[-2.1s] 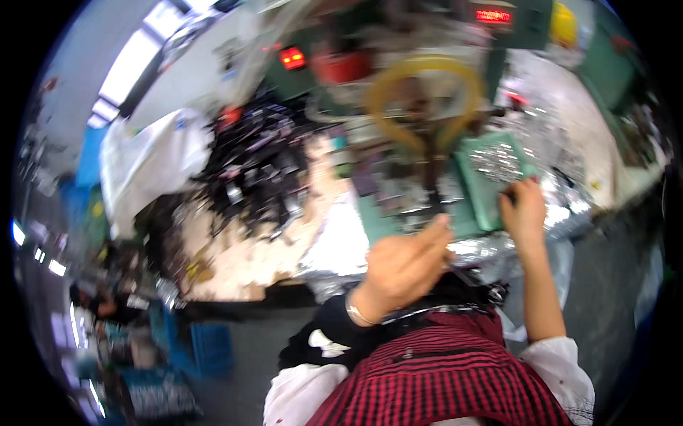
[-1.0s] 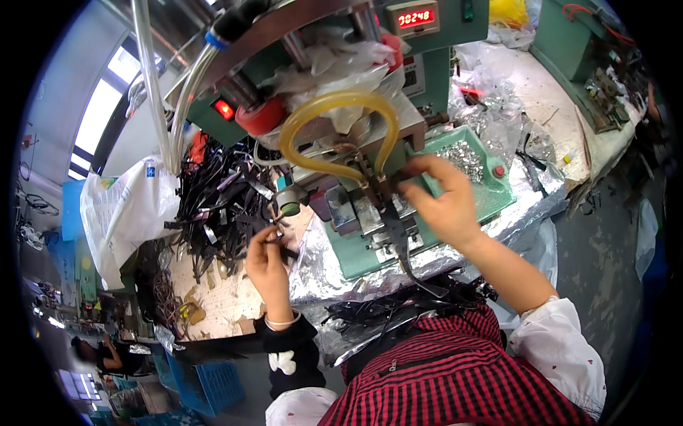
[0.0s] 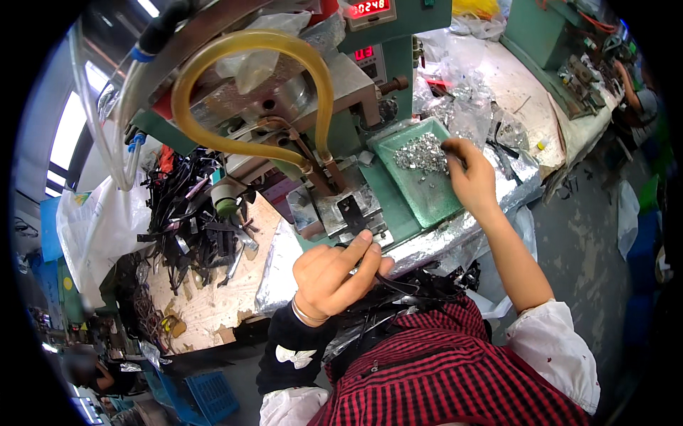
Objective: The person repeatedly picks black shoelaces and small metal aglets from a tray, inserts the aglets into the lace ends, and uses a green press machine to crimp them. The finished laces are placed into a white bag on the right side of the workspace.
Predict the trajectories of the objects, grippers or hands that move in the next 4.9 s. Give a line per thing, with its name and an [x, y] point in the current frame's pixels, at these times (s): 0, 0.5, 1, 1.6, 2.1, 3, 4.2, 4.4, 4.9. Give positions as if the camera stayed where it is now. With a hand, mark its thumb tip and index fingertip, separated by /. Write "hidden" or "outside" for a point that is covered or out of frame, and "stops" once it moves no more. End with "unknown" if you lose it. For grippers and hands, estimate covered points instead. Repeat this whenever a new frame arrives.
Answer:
black plastic strip: hidden hidden hidden [254, 244] [340, 237] [371, 255] [371, 255] hidden hidden
black plastic strip: hidden hidden hidden hidden hidden hidden [241, 254] [225, 220] [221, 218]
left hand: [383, 255]/[378, 247] [314, 302]/[308, 294] [247, 230]/[237, 240] [240, 241]/[246, 244] [340, 262]/[337, 260] [310, 308]/[308, 301] [224, 249]/[228, 243] [224, 229]/[226, 221] [220, 214]/[224, 214]
right hand: [448, 164]/[443, 155] [438, 183]/[438, 178] [452, 186]/[451, 177] [359, 190]/[363, 168] [381, 207]/[370, 166] [442, 186]/[444, 181] [355, 194]/[362, 163] [348, 219]/[354, 164] [347, 198]/[357, 149]

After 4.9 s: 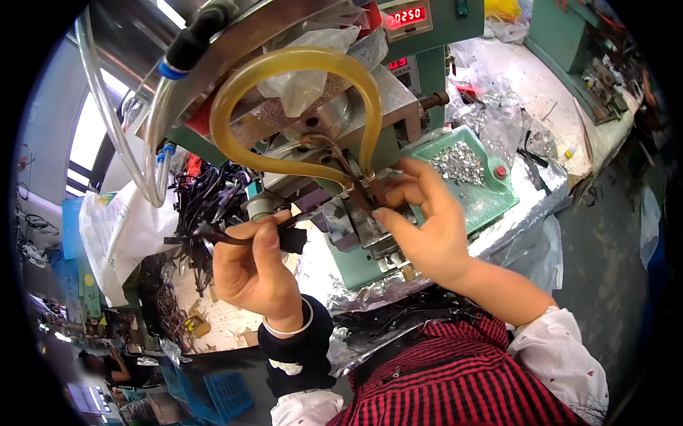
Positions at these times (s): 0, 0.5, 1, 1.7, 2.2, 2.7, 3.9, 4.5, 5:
black plastic strip: [254, 232] [398, 253] [403, 267] [403, 267] [403, 267] hidden hidden hidden hidden
black plastic strip: hidden hidden hidden hidden [270, 248] [362, 243] [403, 269] [403, 269] hidden
black plastic strip: hidden hidden hidden hidden hidden hidden hidden [266, 250] [256, 234]
left hand: [254, 229]/[257, 228] [408, 267]/[411, 265] [375, 386]/[378, 384] [264, 253]/[260, 234] [263, 251]/[268, 244] [371, 264]/[368, 260] [245, 278]/[234, 289] [252, 246]/[261, 250] [262, 250]/[267, 238]
right hand: [382, 211]/[392, 161] [478, 149]/[479, 118] [461, 194]/[464, 189] [465, 185]/[464, 178] [398, 200]/[399, 176] [420, 211]/[410, 175] [455, 181]/[456, 171] [431, 197]/[429, 185] [385, 223]/[392, 170]

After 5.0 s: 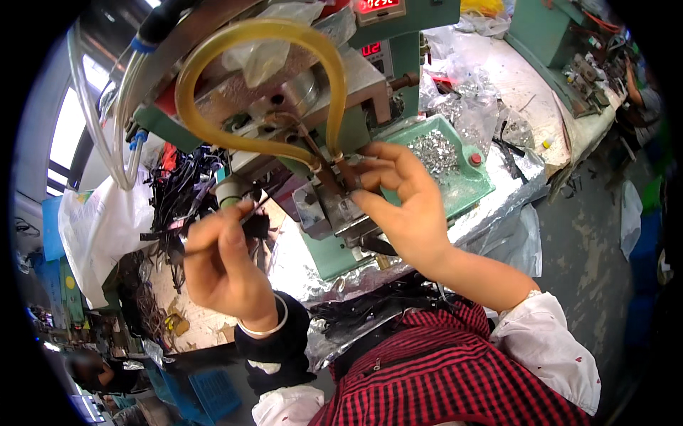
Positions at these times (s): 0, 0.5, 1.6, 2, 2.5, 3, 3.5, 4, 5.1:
black plastic strip: [226, 218] [374, 241] [378, 257] [378, 257] hidden hidden hidden hidden hidden
black plastic strip: hidden hidden hidden [260, 230] [352, 241] [373, 241] [382, 256] [382, 256] hidden
black plastic strip: hidden hidden hidden hidden hidden hidden hidden [238, 250] [372, 240]
left hand: [233, 236]/[237, 223] [386, 251]/[385, 248] [234, 242]/[229, 243] [261, 230]/[263, 229] [365, 275]/[358, 267] [381, 253]/[384, 248] [233, 257]/[231, 254] [245, 242]/[241, 246] [378, 251]/[384, 250]
right hand: [358, 208]/[364, 155] [460, 155]/[464, 134] [487, 196]/[486, 188] [365, 191]/[370, 161] [366, 233]/[364, 167] [457, 183]/[457, 174] [441, 175]/[442, 166] [474, 195]/[474, 188] [455, 139]/[467, 103]

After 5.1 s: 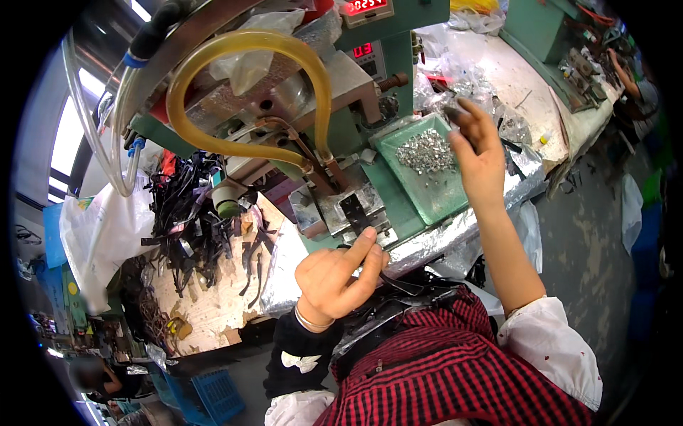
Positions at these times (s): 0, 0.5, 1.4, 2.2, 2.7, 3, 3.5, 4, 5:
black plastic strip: [368, 239] [374, 251] [374, 251] hidden hidden hidden hidden hidden hidden
black plastic strip: hidden hidden [251, 237] [363, 235] [373, 239] [373, 244] [373, 244] [373, 244] hidden
black plastic strip: hidden hidden hidden hidden hidden hidden hidden [255, 257] [235, 259]
left hand: [375, 250]/[380, 248] [369, 295]/[367, 281] [240, 243]/[241, 231] [372, 254]/[373, 252] [367, 257]/[370, 250] [274, 252]/[257, 247] [241, 264]/[231, 263] [250, 284]/[248, 276] [211, 281]/[220, 248]
right hand: [450, 137]/[461, 101] [447, 183]/[451, 178] [412, 193]/[408, 182] [377, 204]/[371, 149] [435, 183]/[435, 178] [428, 183]/[432, 175] [451, 173]/[452, 158] [365, 191]/[368, 162] [358, 190]/[358, 174]

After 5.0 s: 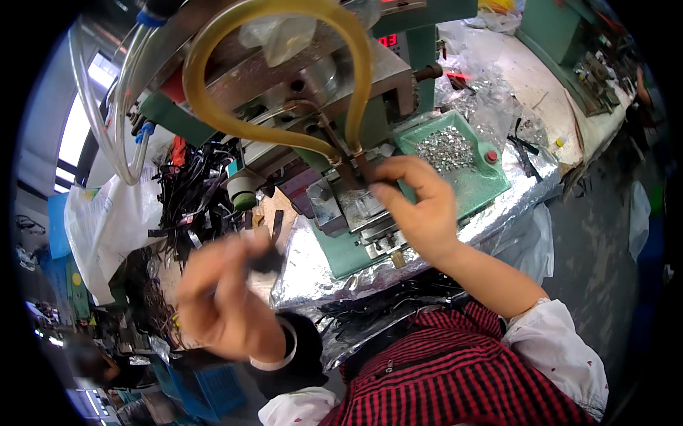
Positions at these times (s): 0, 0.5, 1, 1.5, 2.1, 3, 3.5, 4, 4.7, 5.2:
black plastic strip: [251, 256] [361, 234] [245, 219] [385, 234] [393, 245] [393, 245] [393, 245] hidden hidden hidden
black plastic strip: [276, 229] [276, 229] [276, 229] [276, 229] [276, 229] [276, 229] [267, 217] [267, 210] [356, 247] [390, 240]
left hand: [224, 280]/[234, 244] [374, 259]/[363, 256] [238, 216]/[240, 215] [395, 242]/[399, 240] [286, 320]/[287, 314] [247, 207]/[239, 206] [264, 241]/[260, 231] [281, 228]/[281, 221] [354, 295]/[356, 291] [400, 278]/[403, 273]
right hand: [380, 186]/[380, 169] [389, 234]/[381, 162] [376, 193]/[366, 143] [476, 137]/[483, 104] [457, 163]/[456, 157] [398, 183]/[395, 170] [374, 202]/[381, 152] [465, 187]/[449, 170] [461, 188]/[461, 182] [477, 133]/[474, 128]

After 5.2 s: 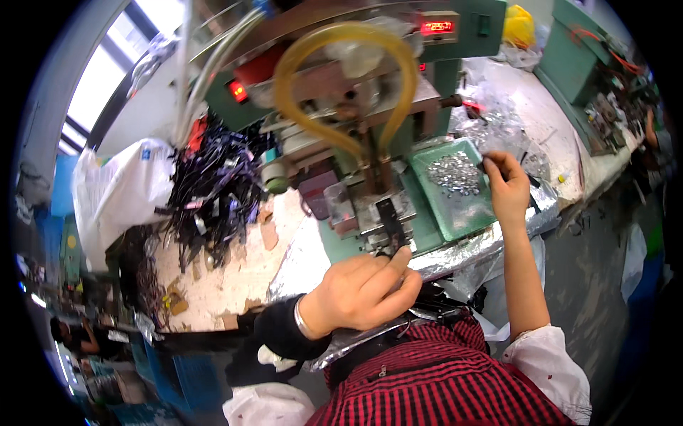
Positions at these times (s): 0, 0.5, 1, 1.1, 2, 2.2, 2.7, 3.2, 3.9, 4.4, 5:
black plastic strip: hidden hidden hidden hidden [291, 208] [396, 237] [396, 243] [405, 257] [405, 257] hidden hidden
black plastic strip: hidden hidden hidden hidden hidden hidden hidden hidden [242, 224] [284, 194] [396, 242]
left hand: [404, 282]/[408, 276] [281, 207]/[279, 202] [246, 169]/[245, 165] [225, 177]/[223, 177] [277, 209]/[282, 201] [408, 260]/[409, 254] [409, 258]/[408, 249] [249, 198]/[245, 198] [245, 225]/[243, 231] [276, 203]/[277, 201] [406, 260]/[408, 251]
right hand: [487, 162]/[485, 157] [494, 190]/[493, 184] [482, 174]/[481, 166] [478, 182]/[478, 176] [391, 229]/[404, 168] [446, 195]/[440, 173] [468, 211]/[470, 200] [470, 209]/[468, 204] [449, 214]/[446, 204] [393, 204]/[403, 166] [481, 192]/[476, 173]

